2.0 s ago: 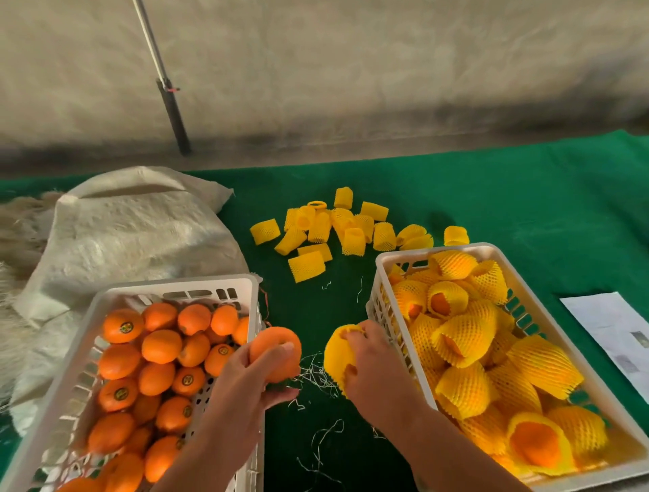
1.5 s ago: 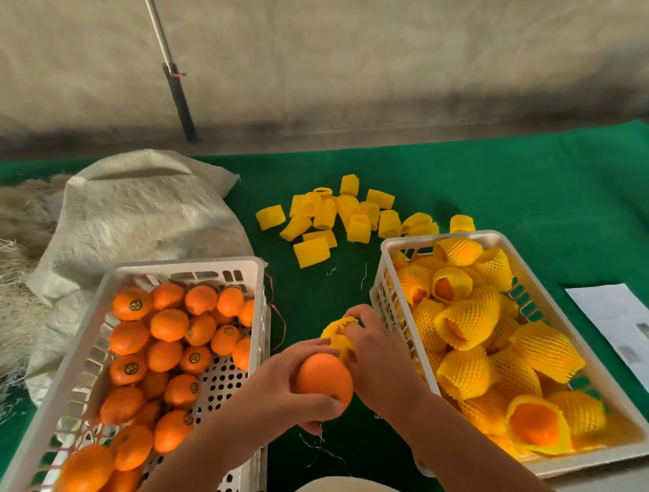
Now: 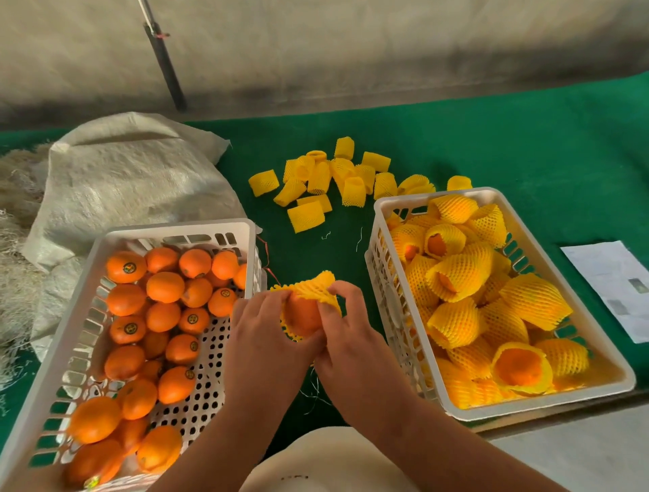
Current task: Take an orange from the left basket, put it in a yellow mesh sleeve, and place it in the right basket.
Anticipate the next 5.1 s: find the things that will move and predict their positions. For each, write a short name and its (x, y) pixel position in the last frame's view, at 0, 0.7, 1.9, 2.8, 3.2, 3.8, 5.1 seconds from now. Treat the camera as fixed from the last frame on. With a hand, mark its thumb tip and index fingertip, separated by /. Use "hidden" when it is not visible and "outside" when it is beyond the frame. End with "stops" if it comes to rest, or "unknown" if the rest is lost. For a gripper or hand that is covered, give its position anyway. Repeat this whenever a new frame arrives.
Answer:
orange: (304, 312) (328, 298) hidden (521, 263) stops
yellow mesh sleeve: (307, 297) (325, 297) hidden (520, 262) stops
orange: (245, 308) (245, 308) (245, 308) (245, 308) (245, 308) (238, 316) (247, 229)
left hand: (325, 326)/(290, 294) (337, 334)/(298, 290) unknown
right hand: (307, 341)/(312, 305) (290, 324)/(341, 248) unknown

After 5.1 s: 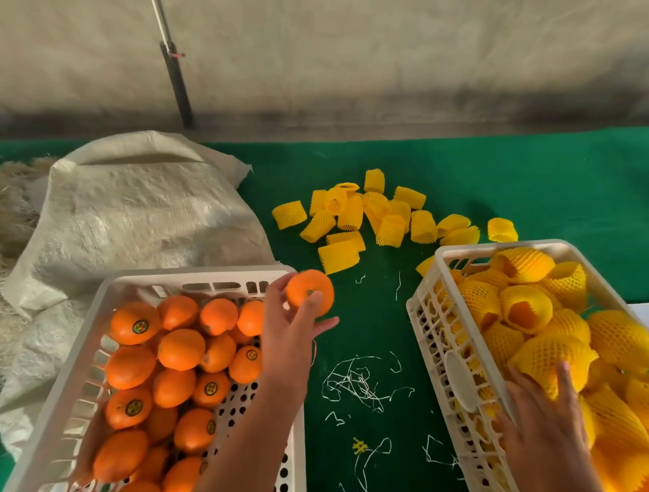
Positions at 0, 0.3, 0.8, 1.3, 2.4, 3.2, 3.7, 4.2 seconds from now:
orange: (309, 292) (355, 292) (351, 312) (348, 321) (456, 411) (415, 430) (430, 451) (447, 471)
yellow mesh sleeve: (338, 256) (338, 256) (338, 256) (330, 260) (457, 365) (451, 446) (453, 445) (462, 429)
left hand: (317, 293)/(302, 274) (356, 276)/(352, 277) (376, 314)/(350, 295) (366, 316)/(340, 291) (484, 460)/(483, 386) (460, 427)/(418, 406) (475, 441)/(430, 418) outside/(439, 435)
right hand: (499, 411)/(513, 394) (489, 388)/(517, 387) (393, 281)/(394, 270) (332, 251)/(348, 254) (453, 363)/(430, 354) (466, 458)/(430, 430) (462, 470)/(448, 443) (454, 474)/(457, 405)

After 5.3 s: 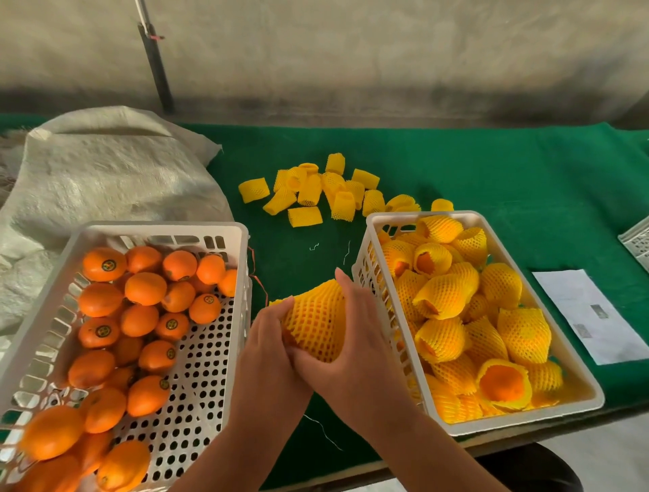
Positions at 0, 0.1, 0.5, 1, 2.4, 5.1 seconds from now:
orange: (317, 321) (316, 321) (316, 318) (411, 283) (476, 249) (476, 249)
yellow mesh sleeve: (315, 319) (314, 319) (314, 317) (407, 284) (478, 249) (478, 249)
orange with sticker: (145, 288) (145, 288) (145, 288) (145, 288) (145, 288) (247, 254)
yellow mesh sleeve: (344, 205) (344, 205) (344, 205) (344, 205) (344, 205) (304, 244)
left hand: (329, 356)/(291, 306) (329, 359)/(291, 308) (320, 358)/(289, 312) (288, 341)/(271, 313) (242, 331)/(227, 305) (245, 261)/(256, 239)
right hand: (281, 354)/(334, 271) (282, 351)/(330, 272) (289, 331)/(339, 280) (393, 284)/(437, 256) (402, 299)/(426, 278) (314, 230)/(313, 243)

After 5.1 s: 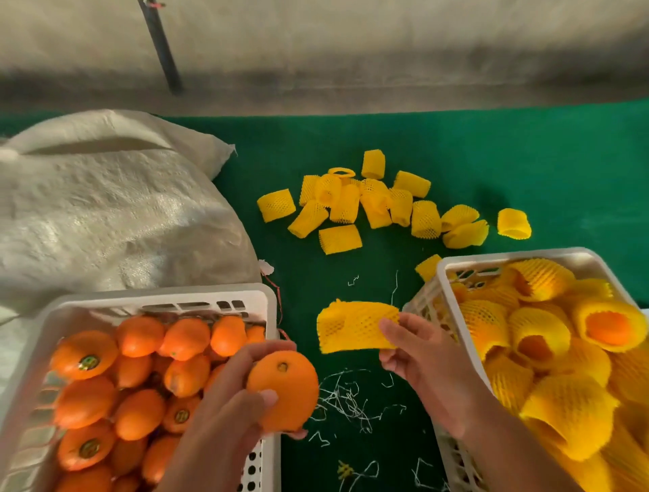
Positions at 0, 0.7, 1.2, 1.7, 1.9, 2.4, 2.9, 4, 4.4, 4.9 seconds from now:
orange with sticker: (282, 391) outside outside outside outside outside outside outside outside outside
yellow mesh sleeve: (357, 326) outside outside outside outside outside outside outside outside outside
right hand: (381, 325)/(373, 331) outside/(399, 487) outside outside outside outside outside outside outside outside

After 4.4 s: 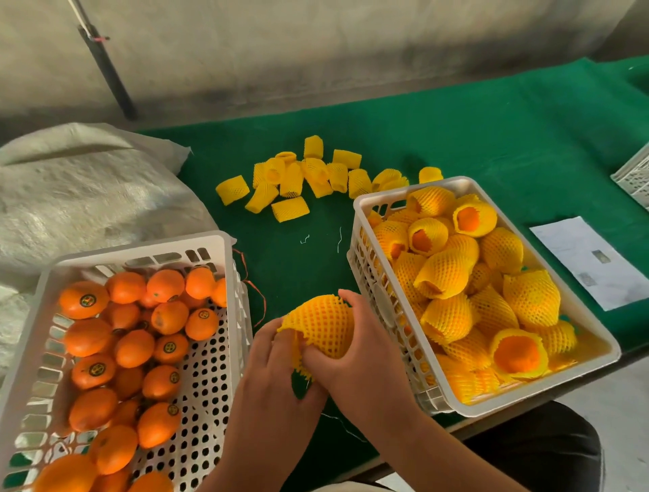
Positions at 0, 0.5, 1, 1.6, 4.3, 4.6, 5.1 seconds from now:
orange with sticker: (322, 330) (504, 253) (480, 274) (495, 270) stops
yellow mesh sleeve: (319, 328) (502, 252) (479, 273) (495, 270) stops
orange with sticker: (151, 484) (151, 484) (151, 484) (151, 484) hidden (266, 228) (280, 250)
yellow mesh sleeve: (315, 171) (315, 171) (315, 171) (315, 171) hidden (302, 247) (315, 249)
left hand: (329, 375)/(304, 328) (290, 395)/(270, 364) (274, 374)/(264, 348) (242, 474)/(242, 441) unknown
right hand: (297, 349)/(335, 287) (477, 261)/(521, 241) (458, 271)/(481, 239) (353, 340)/(357, 310) unknown

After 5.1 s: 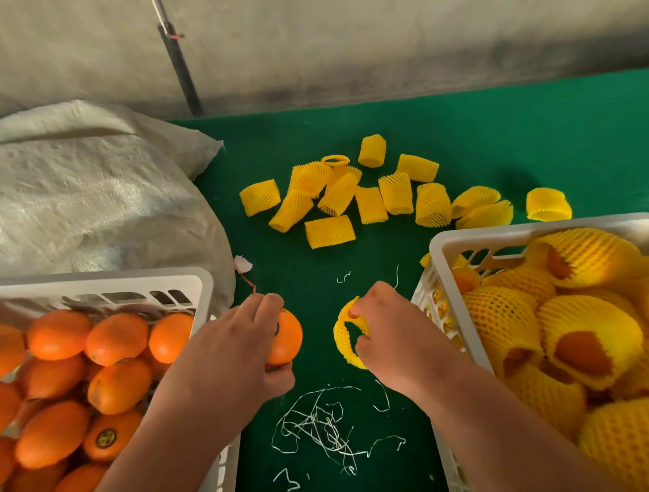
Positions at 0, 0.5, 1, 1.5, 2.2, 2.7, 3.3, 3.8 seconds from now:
orange with sticker: (278, 337) (321, 405) (294, 358) (304, 334) (280, 312) (289, 308) (274, 304) (329, 306)
yellow mesh sleeve: (352, 333) (331, 339) (317, 322) (311, 307) (289, 295) (294, 295) (277, 299) (325, 306)
left hand: (297, 368)/(285, 309) (343, 449)/(357, 348) (317, 347)/(316, 332) (323, 346)/(323, 332) (323, 330)/(284, 293) (324, 324)/(293, 284) (309, 313)/(271, 284) (323, 338)/(310, 290)
right hand: (365, 329)/(352, 315) (345, 356)/(325, 317) (347, 342)/(315, 281) (326, 355)/(313, 284) (313, 352)/(290, 280) (311, 347)/(294, 270) (304, 329)/(303, 282) (315, 307)/(323, 272)

